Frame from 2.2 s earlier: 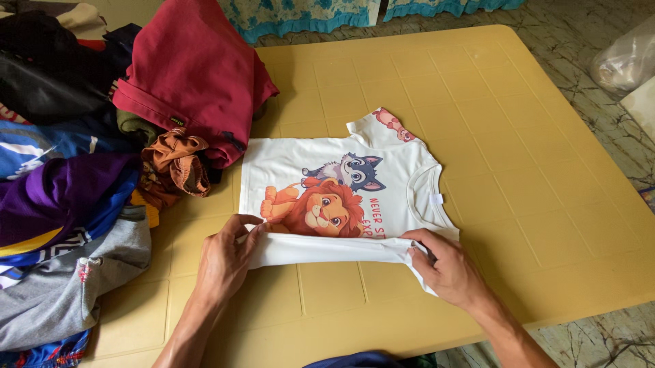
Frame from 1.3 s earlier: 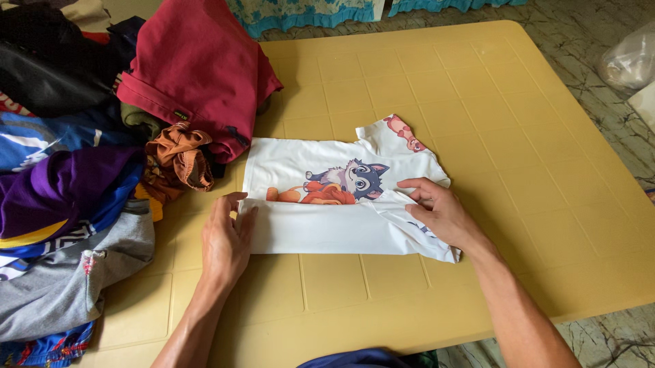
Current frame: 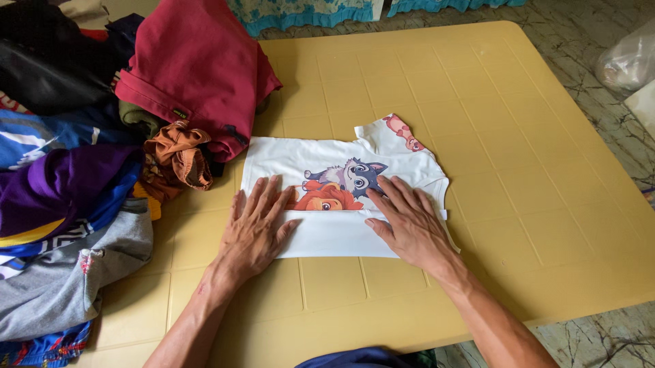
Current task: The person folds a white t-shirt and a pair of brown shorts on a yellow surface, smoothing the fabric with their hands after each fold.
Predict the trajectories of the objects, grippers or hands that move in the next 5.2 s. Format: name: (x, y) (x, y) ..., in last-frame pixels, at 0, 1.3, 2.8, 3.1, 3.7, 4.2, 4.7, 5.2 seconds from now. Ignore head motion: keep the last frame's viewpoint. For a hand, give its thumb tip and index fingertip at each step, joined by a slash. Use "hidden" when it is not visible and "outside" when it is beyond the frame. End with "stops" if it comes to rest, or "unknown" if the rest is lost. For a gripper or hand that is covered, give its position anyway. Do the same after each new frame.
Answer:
white t-shirt with cartoon animal print: (343, 198) (346, 212) (341, 210) stops
left hand: (293, 224)/(286, 187) (377, 208)/(372, 198) (371, 216)/(377, 190) (368, 214)/(379, 190) (377, 216)/(375, 200) (370, 223)/(377, 208) (370, 249)/(376, 240) (378, 232)/(375, 231)
right hand: (370, 223)/(374, 191) (417, 205)/(430, 184) (432, 205)/(437, 200) (427, 210)/(433, 197) (417, 203)/(430, 208) (437, 208)/(438, 204) (450, 226)/(439, 224) (426, 217)/(429, 216)

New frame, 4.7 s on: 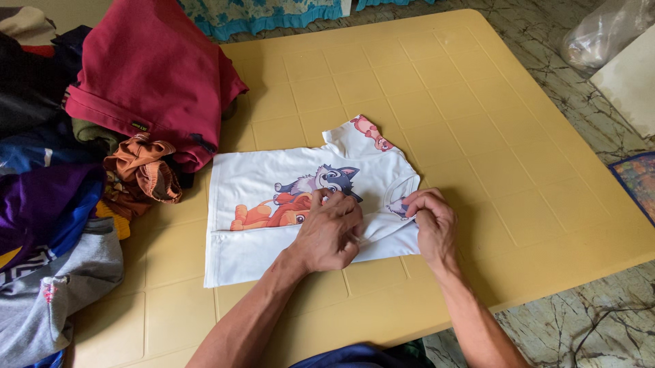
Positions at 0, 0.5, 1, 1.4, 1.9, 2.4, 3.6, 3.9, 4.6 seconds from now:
white t-shirt with cartoon animal print: (315, 210) (313, 209) (312, 202) (315, 213) (320, 232) (321, 231) (321, 253) stops
left hand: (345, 246)/(350, 235) (351, 228)/(349, 227) (281, 205)/(273, 179) (276, 225)/(264, 188) (268, 225)/(262, 194) (244, 194)/(244, 167) (223, 262)/(228, 251) (257, 251)/(259, 239) (363, 252)/(362, 243)
right hand: (422, 215)/(411, 214) (398, 208)/(400, 207) (359, 210)/(370, 175) (365, 220)/(374, 183) (356, 211)/(363, 177) (359, 178)/(354, 143) (393, 237)/(383, 225) (402, 239)/(400, 232) (404, 247)/(405, 238)

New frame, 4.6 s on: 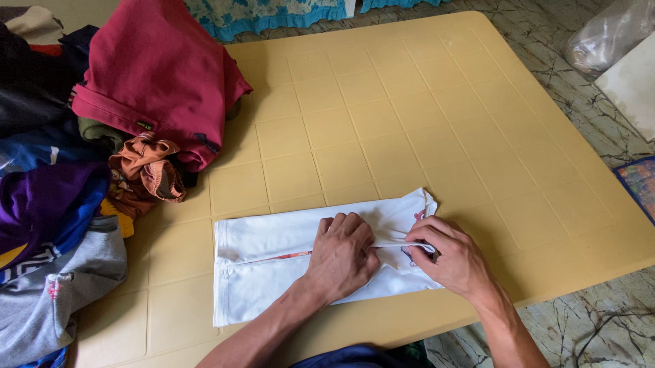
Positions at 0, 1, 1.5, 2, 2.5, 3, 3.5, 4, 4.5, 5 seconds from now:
white t-shirt with cartoon animal print: (327, 256) (332, 257) (329, 258) (331, 258) (330, 258) (329, 258) (328, 258) (327, 251) (325, 218) (317, 219)
left hand: (369, 254)/(368, 245) (380, 265)/(372, 238) (361, 239)/(364, 234) (370, 257)/(368, 231) (351, 236)/(362, 211) (353, 235)/(355, 212) (325, 235)/(317, 205) (293, 238)/(282, 204) (290, 204)/(275, 173) (238, 207)/(207, 184)
right hand: (410, 250)/(412, 241) (427, 213)/(428, 197) (418, 243)/(417, 232) (415, 223)/(417, 213) (415, 217)/(420, 199) (413, 219)/(426, 197) (390, 229)/(401, 201) (373, 232)/(389, 196) (365, 203)/(381, 169) (328, 208)/(343, 174)

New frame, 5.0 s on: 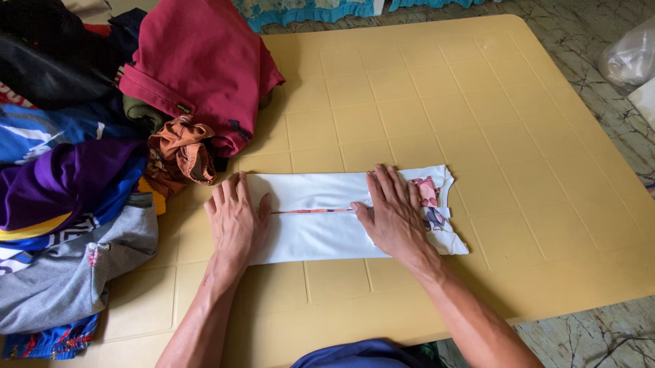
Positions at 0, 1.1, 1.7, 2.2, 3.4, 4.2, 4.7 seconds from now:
white t-shirt with cartoon animal print: (344, 215) (340, 208) (345, 211) (369, 207) (377, 207) stops
left hand: (267, 196)/(239, 171) (258, 194)/(238, 180) (259, 186)/(242, 170) (322, 182)/(306, 164) (346, 216)/(339, 180) (340, 220)/(328, 175) (342, 221)/(325, 174)
right hand: (356, 204)/(373, 172) (355, 198)/(365, 168) (345, 214)/(347, 189) (353, 210)/(354, 185) (360, 207)/(359, 186) (345, 219)/(354, 182) (348, 209)/(358, 175)

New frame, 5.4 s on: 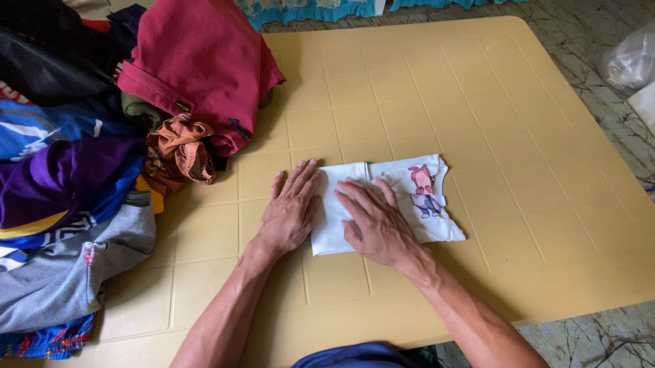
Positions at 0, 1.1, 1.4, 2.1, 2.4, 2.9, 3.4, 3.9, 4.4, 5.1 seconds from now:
white t-shirt with cartoon animal print: (377, 204) (380, 204) (378, 203) (365, 218) (360, 230) (372, 219) stops
left hand: (316, 200)/(317, 170) (300, 199)/(319, 180) (307, 209)/(309, 199) (323, 217)/(322, 217) (330, 220)/(333, 213) (337, 192)/(341, 192) (336, 187)/(333, 187) (335, 187)/(332, 187) (337, 189)/(334, 185) (356, 209)/(357, 177)
right hand: (347, 222)/(341, 194) (348, 223)/(345, 215) (375, 208)/(369, 206) (379, 239)/(383, 223) (392, 246)/(394, 230) (417, 213)/(419, 199) (407, 214)/(420, 193) (415, 218)/(436, 191) (406, 234)/(421, 207) (373, 236)/(401, 202)

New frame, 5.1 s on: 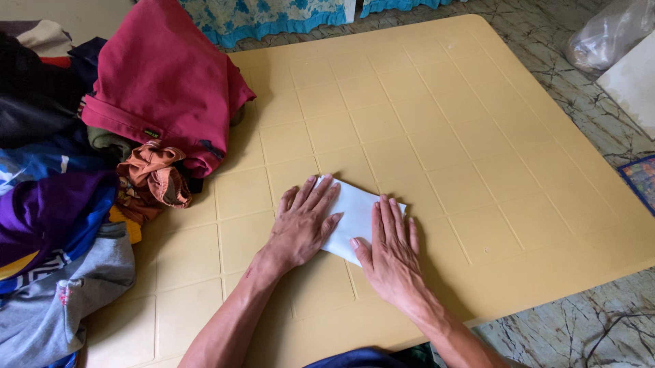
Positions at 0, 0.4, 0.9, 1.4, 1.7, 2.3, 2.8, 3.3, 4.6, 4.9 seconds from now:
white t-shirt with cartoon animal print: (353, 222) (357, 221) (351, 229) (379, 223) (434, 218) (513, 199) (520, 197) (527, 186) (541, 177) (539, 176)
left hand: (336, 217)/(334, 185) (321, 203)/(313, 177) (319, 216)/(305, 209) (348, 206)/(338, 189) (397, 211)/(406, 197) (476, 206)/(486, 180) (485, 201)/(493, 176) (493, 206)/(496, 169) (510, 216)/(522, 192) (509, 218)/(522, 190)
right hand: (355, 242)/(379, 205) (369, 242)/(404, 205) (382, 230)/(401, 217) (417, 218)/(429, 202) (471, 214)/(493, 194) (550, 204)/(576, 184) (558, 207)/(583, 186) (563, 197)/(570, 185) (557, 192)/(575, 178) (549, 191)/(565, 173)

